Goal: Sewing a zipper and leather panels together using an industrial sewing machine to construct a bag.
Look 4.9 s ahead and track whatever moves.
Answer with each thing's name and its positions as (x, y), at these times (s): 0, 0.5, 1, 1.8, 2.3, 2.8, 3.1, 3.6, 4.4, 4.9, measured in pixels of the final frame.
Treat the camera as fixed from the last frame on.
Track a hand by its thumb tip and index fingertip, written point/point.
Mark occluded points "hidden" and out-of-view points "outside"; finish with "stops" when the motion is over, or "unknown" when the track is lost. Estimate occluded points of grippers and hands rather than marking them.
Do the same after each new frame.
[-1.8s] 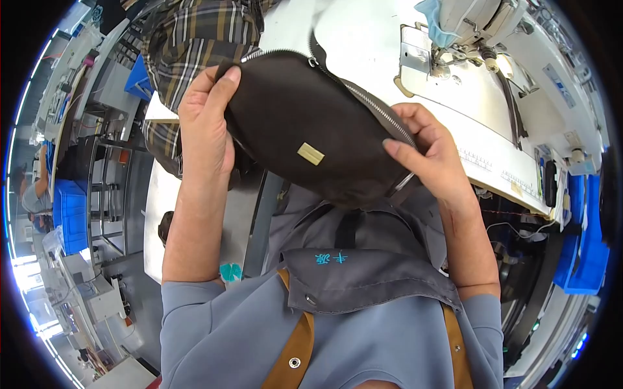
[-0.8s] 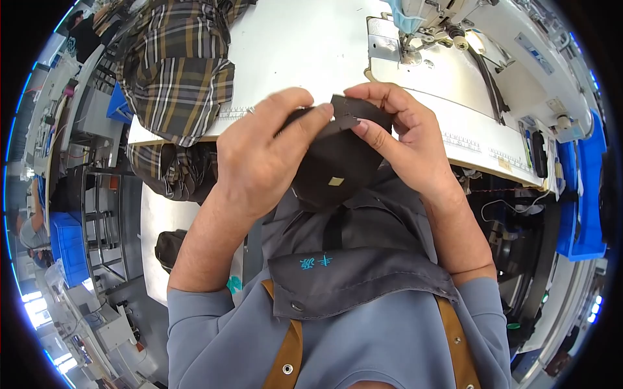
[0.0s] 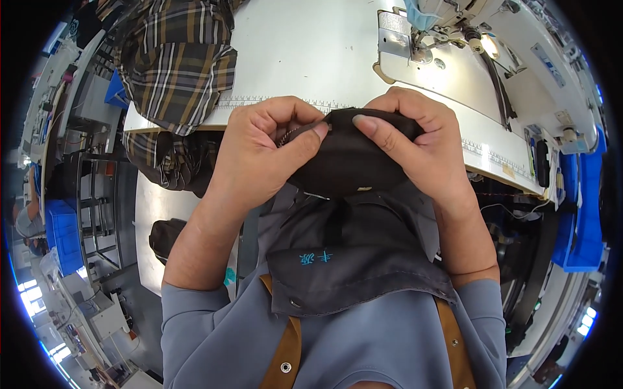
dark brown zippered pouch with gold label: (350, 154) (347, 152) (340, 153) (180, 216) (181, 241) (176, 243) stops
plaid-lined bag panel: (183, 86) (183, 86) (183, 86) (183, 86) (183, 86) (183, 86) (185, 84) (183, 89) (329, 66) (342, 69)
left hand: (320, 128)/(323, 126) (328, 136)/(323, 133) (322, 152)/(312, 142) (168, 219)/(167, 199) (192, 237)/(171, 239) (147, 167)/(133, 161) (222, 72)/(210, 52) (174, 57)/(173, 61) (387, 114)/(393, 83) (387, 92)/(384, 65)
right hand: (361, 126)/(361, 121) (356, 119)/(358, 121) (346, 117)/(344, 116) (388, 87)/(381, 71) (387, 92)/(382, 83) (371, 113)/(366, 109) (372, 112)/(367, 110) (365, 115)/(360, 113) (426, 129)/(430, 111) (408, 123)/(411, 99)

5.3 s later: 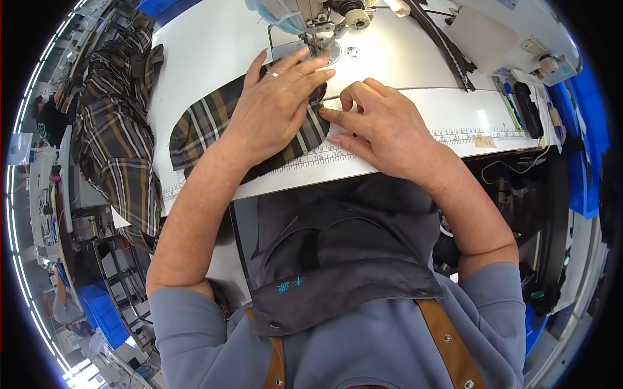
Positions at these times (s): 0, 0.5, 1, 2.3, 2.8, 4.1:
plaid-lined bag panel: (243, 122) (253, 133) (242, 121) (229, 110) (229, 110) (256, 131)
left hand: (304, 99)/(324, 76) (306, 94)/(307, 86) (316, 163)/(313, 106) (357, 159)/(380, 155) (367, 171)/(375, 169) (294, 85)/(293, 71)
right hand: (335, 144)/(330, 117) (332, 144)/(328, 116) (405, 84)/(414, 76) (379, 154)/(392, 114) (351, 151)/(372, 130) (327, 97)/(324, 91)

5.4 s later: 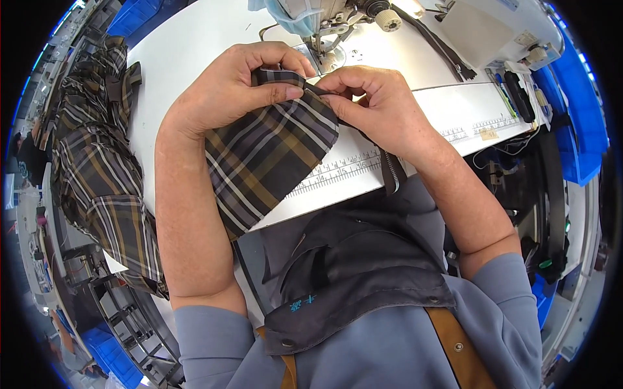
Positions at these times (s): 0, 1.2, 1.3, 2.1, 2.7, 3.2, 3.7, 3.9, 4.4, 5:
plaid-lined bag panel: (268, 151) (267, 150) (267, 150) (266, 149) (262, 163) (255, 151) (249, 140) (247, 137) (251, 108) (223, 89)
dark brown zipper with metal teeth: (375, 144) (378, 147) (378, 147) (357, 145) (348, 156) (335, 154) (327, 152) (328, 152) (331, 140) (334, 140)
left hand: (302, 94)/(304, 79) (296, 95)/(296, 82) (295, 95)/(296, 82) (292, 91)/(292, 80) (304, 96)/(298, 83) (296, 102)/(292, 94) (295, 87)/(281, 76) (294, 88)/(278, 75) (299, 61)/(297, 37) (300, 62)/(299, 62)
right hand: (325, 101)/(316, 91) (327, 98)/(313, 91) (327, 97)/(313, 91) (329, 96)/(317, 70) (313, 104)/(317, 104) (340, 114)/(322, 107) (332, 112)/(316, 105) (332, 113)/(316, 105) (334, 85)/(322, 79) (335, 81)/(328, 79)

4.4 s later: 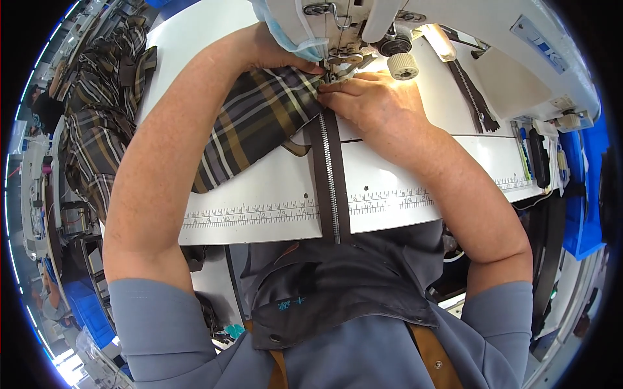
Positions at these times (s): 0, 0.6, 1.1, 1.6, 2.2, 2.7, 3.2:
plaid-lined bag panel: (255, 119) (227, 98) (235, 95) (236, 96) (226, 99) (224, 92) (223, 93)
dark brown zipper with metal teeth: (328, 167) (332, 168) (339, 166) (339, 165) (341, 171) (333, 170) (332, 169)
left hand: (314, 75)/(318, 47) (313, 79)/(314, 76) (306, 120)/(322, 89) (307, 113)/(332, 94) (298, 119)/(325, 97) (296, 112)/(318, 96) (293, 115)/(321, 95)
right hand: (343, 110)/(332, 101) (345, 105)/(339, 102) (350, 111)/(346, 104) (366, 85)/(354, 85) (347, 169)/(344, 131) (343, 172)/(344, 129) (345, 173)/(346, 134)

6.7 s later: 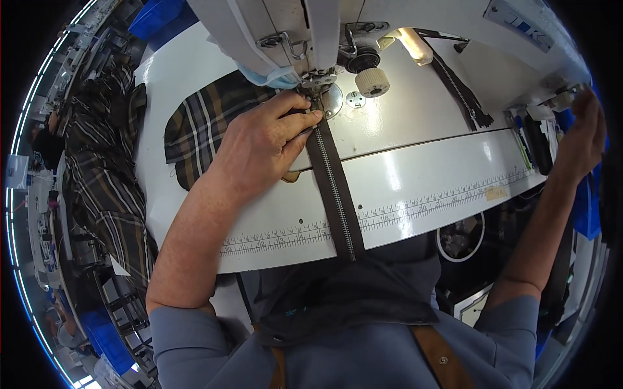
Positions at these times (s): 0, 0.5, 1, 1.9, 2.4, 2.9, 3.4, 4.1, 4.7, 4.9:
plaid-lined bag panel: (216, 122) (217, 120) (218, 121) (218, 111) (204, 102) (198, 91) (195, 91) (194, 99) (194, 99) (193, 104)
dark brown zipper with metal teeth: (333, 183) (331, 182) (329, 183) (309, 192) (311, 193) (310, 195) (315, 189) (325, 195) (307, 192) (305, 195)
left hand: (299, 136)/(316, 115) (302, 131)/(316, 112) (304, 133)/(316, 115) (280, 131)/(296, 111) (294, 124)/(303, 113) (295, 134)/(308, 117) (292, 124)/(303, 108) stops
right hand: (575, 98)/(564, 80) (360, 52)/(349, 77) (364, 44)/(350, 75) (334, 173)/(319, 158) (329, 185)/(321, 164) (334, 192)/(321, 170) (336, 175)/(317, 156) (349, 222)/(323, 174) (325, 179)/(316, 160) (326, 179)/(313, 157)

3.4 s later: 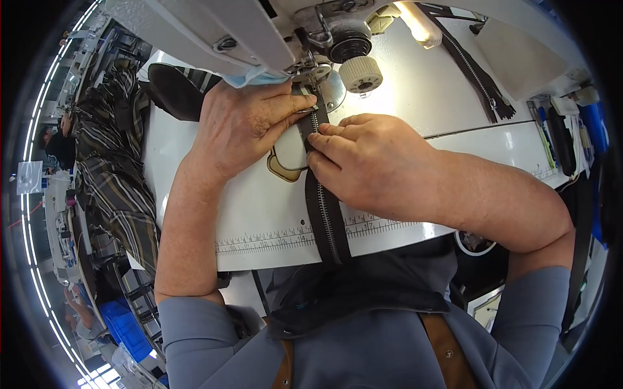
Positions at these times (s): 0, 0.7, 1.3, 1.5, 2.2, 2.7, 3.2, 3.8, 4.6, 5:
plaid-lined bag panel: (190, 92) (190, 100) (188, 101) (187, 106) (208, 146) (205, 145) (212, 144) (264, 145) (272, 161) (272, 159)
dark brown zipper with metal teeth: (319, 187) (330, 192) (312, 190) (310, 192) (309, 193) (310, 195) (308, 195) (323, 203) (328, 233) (329, 241)
left hand: (295, 117)/(305, 99) (297, 114)/(307, 96) (299, 116)/(306, 102) (296, 117)/(308, 100) (304, 119)/(308, 107) (300, 128)/(308, 107) (305, 112)/(310, 100) (287, 207)/(291, 190) (318, 212)/(323, 192) (322, 209)/(328, 194)
right hand: (342, 171)/(321, 151) (356, 221)/(328, 171) (331, 175)/(320, 155) (332, 175)/(318, 152) (332, 170)/(331, 160) (337, 185)/(321, 160) (336, 178)/(324, 155) (344, 182)/(334, 159) (346, 237)/(333, 213) (351, 240)/(336, 216)

